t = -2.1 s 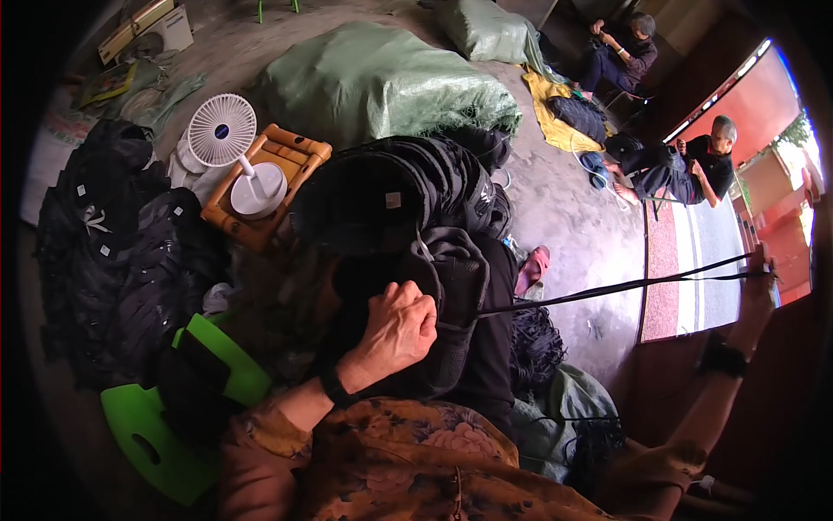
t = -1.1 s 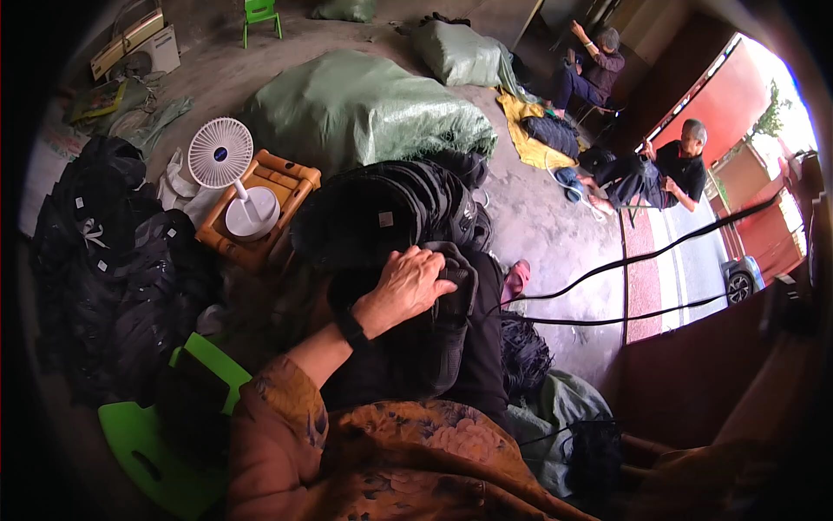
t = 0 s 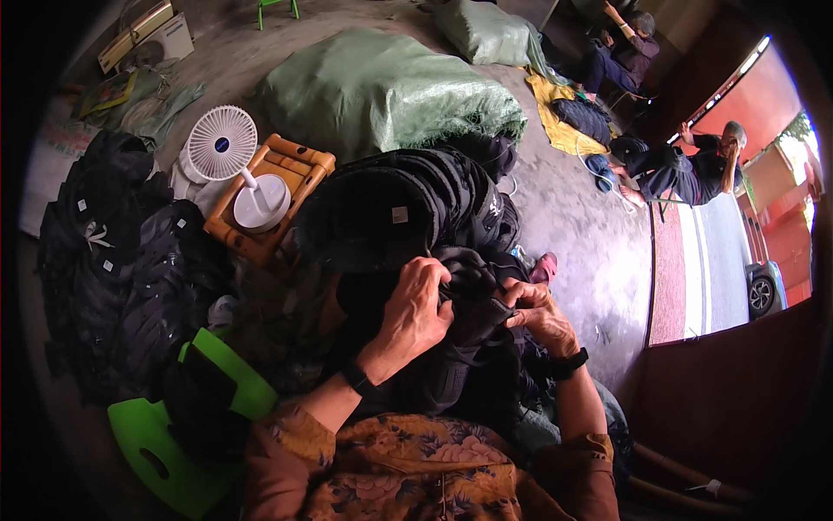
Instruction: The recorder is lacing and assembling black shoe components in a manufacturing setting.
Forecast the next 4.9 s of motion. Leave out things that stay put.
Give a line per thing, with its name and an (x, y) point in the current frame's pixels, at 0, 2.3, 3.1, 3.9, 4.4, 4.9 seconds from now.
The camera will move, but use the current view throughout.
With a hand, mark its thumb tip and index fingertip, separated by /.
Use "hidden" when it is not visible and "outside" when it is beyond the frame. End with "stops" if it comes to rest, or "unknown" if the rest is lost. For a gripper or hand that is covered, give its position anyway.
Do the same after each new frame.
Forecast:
black shoe upper: (463, 313) (450, 324) (450, 324) (450, 324) (465, 361) (452, 326)
black shoelace: (488, 326) (454, 335) (453, 346) (519, 283) (572, 443) (476, 442)
left hand: (444, 303)/(447, 278) (176, 197)/(190, 177) (95, 272)/(98, 264) unknown
right hand: (501, 327)/(506, 312) (743, 309)/(748, 295) (678, 349)/(678, 345) (508, 323)/(506, 325) (505, 285)/(484, 290) outside

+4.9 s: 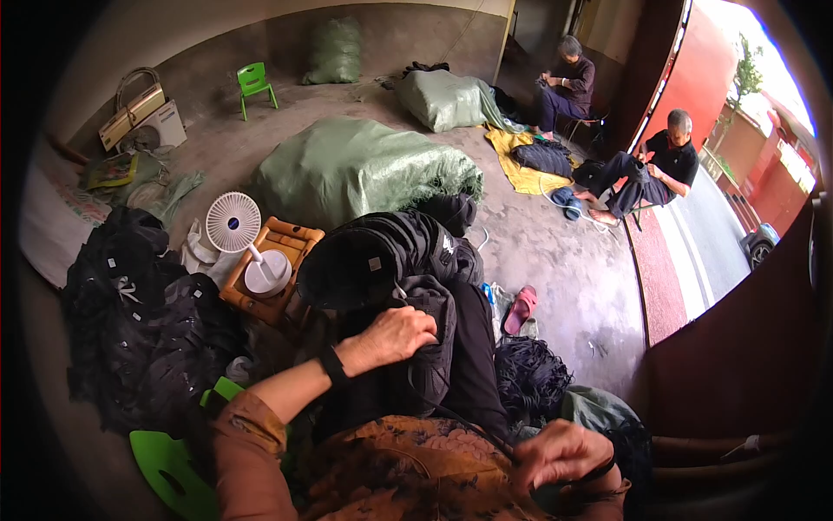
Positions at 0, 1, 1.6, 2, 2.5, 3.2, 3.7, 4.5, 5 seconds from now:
black shoelace: (449, 414) (439, 335) (411, 364) (418, 361) (432, 351) (433, 352) (441, 353) (451, 354) (513, 316)
left hand: (436, 338)/(430, 331) (194, 193)/(205, 181) (129, 319)/(132, 313) (163, 347)/(164, 337) (380, 340)/(380, 332) (403, 347)/(402, 345) (409, 347)/(409, 351) (420, 358)/(414, 352) (435, 364)/(418, 354)
right hand: (533, 483)/(521, 486) (641, 331)/(640, 319) (494, 333)/(491, 331) (467, 352)/(468, 355) (465, 348)/(469, 351) (459, 343)/(466, 350) (459, 345)/(464, 351) (465, 364)/(471, 355) (625, 202)/(618, 202)

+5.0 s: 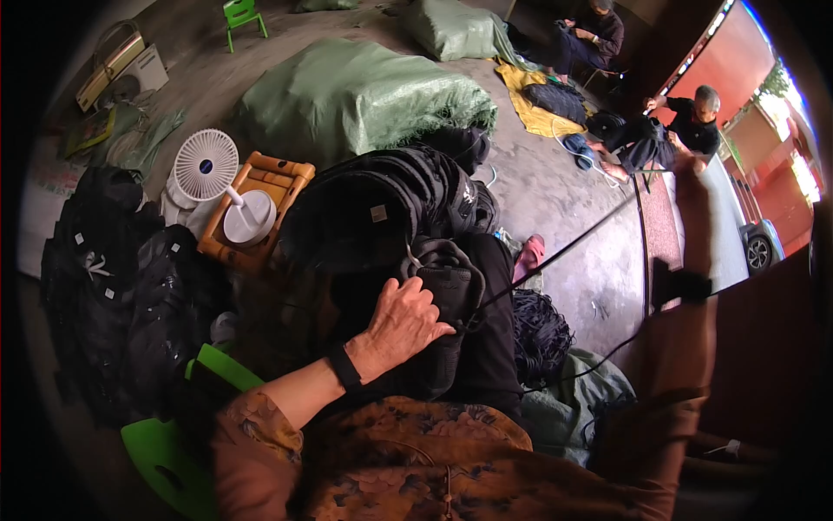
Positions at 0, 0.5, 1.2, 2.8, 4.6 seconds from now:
black shoe upper: (442, 310) (433, 315) (438, 301) (436, 309) (425, 318)
black shoelace: (527, 277) (482, 309) (475, 316) (442, 313) (478, 305)
left hand: (441, 335)/(422, 325) (424, 329)/(409, 324) (453, 336)/(451, 333) (436, 296)/(431, 303) (334, 139)/(355, 115)
right hand: (665, 172)/(656, 170) (613, 268)/(605, 274) (494, 308)/(486, 313) (458, 321)/(452, 318) (748, 230)/(743, 221)

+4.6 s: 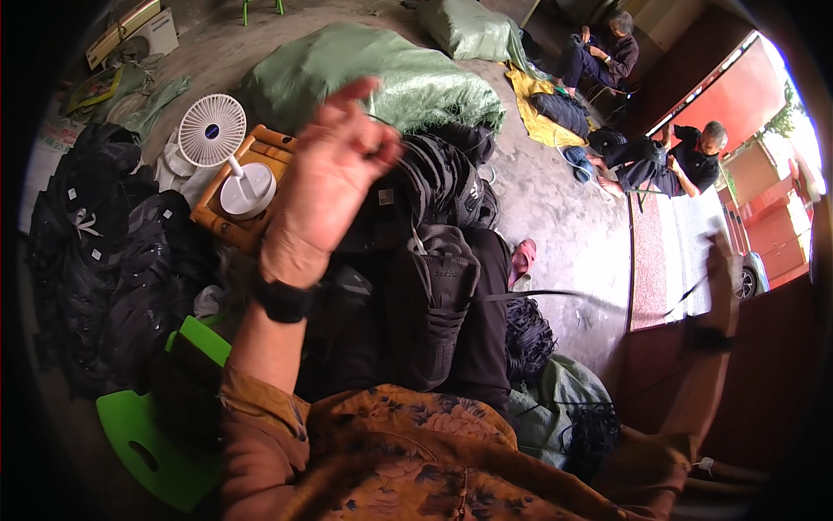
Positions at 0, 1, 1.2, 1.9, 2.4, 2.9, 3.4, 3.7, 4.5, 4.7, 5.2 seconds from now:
black shoe upper: (436, 305) (435, 305) (431, 300) (431, 301) (433, 301) (431, 300) (427, 304) (424, 302) (417, 299) (421, 300) (428, 301)
black shoelace: (475, 300) (440, 321) (433, 315) (435, 299) (357, 263) (349, 261) (360, 298) (406, 303) (400, 296) (419, 284) (411, 234)
left hand: (365, 115)/(385, 95) (449, 286)/(432, 278) (452, 281)/(432, 274) (431, 269)/(436, 237) (216, 163)/(242, 151) (239, 162)/(246, 152) (83, 216)/(89, 204) (351, 277)/(356, 280) (371, 285)/(372, 292) (359, 287)/(364, 290) (402, 338)/(402, 334)
right hand: (735, 254)/(731, 245) (455, 318)/(460, 315) (440, 309)/(441, 312) (451, 285)/(469, 292) (480, 256)/(468, 243) (472, 272)/(463, 264) (464, 268)/(451, 254) (448, 275)/(447, 261) (424, 308)/(424, 297) (468, 272)/(455, 264) (383, 110)/(360, 94)

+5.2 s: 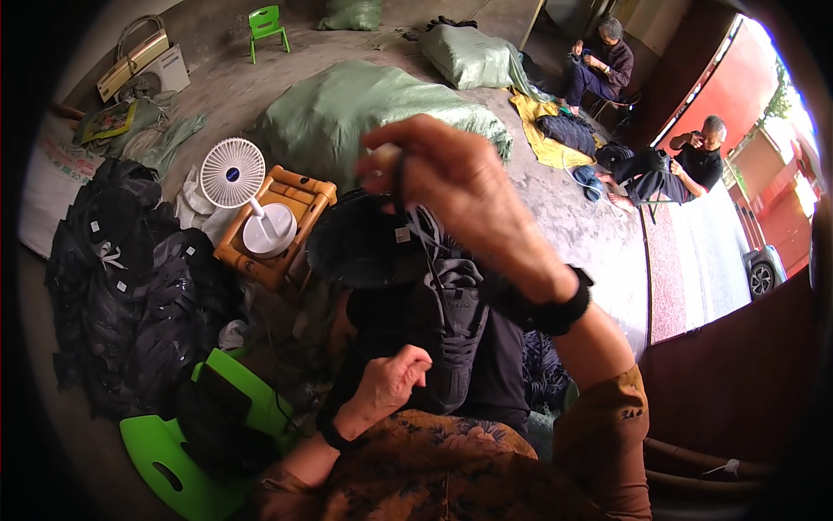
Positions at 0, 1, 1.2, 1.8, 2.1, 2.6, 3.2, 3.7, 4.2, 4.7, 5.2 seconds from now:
black shoelace: (429, 267) (455, 333) (458, 333) (464, 337) (458, 339) (459, 333) (468, 342) (470, 341) (465, 343) stops
left hand: (426, 363)/(426, 360) (440, 330)/(440, 333) (445, 335)/(445, 336) (452, 338)/(453, 338) (448, 335)/(449, 336) (452, 335)/(461, 320) (457, 341)/(467, 324) (459, 336)/(468, 319) (459, 338)/(470, 322) (458, 337)/(471, 320) (455, 340)/(467, 289)
right hand: (395, 160)/(374, 146) (480, 302)/(473, 295) (478, 303)/(471, 294) (471, 305)/(465, 294) (477, 304)/(467, 297) (480, 305)/(471, 294) (491, 338)/(495, 332) (473, 343)/(486, 339) (469, 346)/(478, 343) stops

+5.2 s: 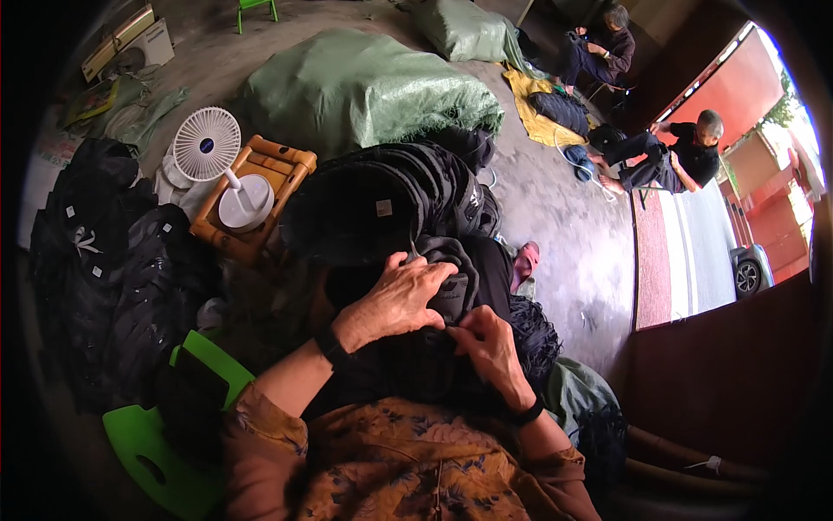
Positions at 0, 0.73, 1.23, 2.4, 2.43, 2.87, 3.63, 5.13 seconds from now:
black shoelace: (444, 330) (440, 333) (449, 333) (440, 323) (440, 322) (453, 313) (434, 317) (440, 321)
left hand: (440, 324)/(454, 269) (440, 327)/(450, 282) (449, 318)/(457, 281) (391, 315)/(392, 303) (396, 321)/(397, 302) (394, 309)/(395, 302) (177, 267)/(181, 254) (403, 325)/(401, 320)
right hand: (451, 331)/(464, 326) (449, 334)/(463, 326) (459, 332)/(464, 329) (506, 315)/(487, 315) (508, 314)/(490, 314) (552, 294)/(538, 291) (625, 330)/(624, 324) (480, 323)/(478, 322)

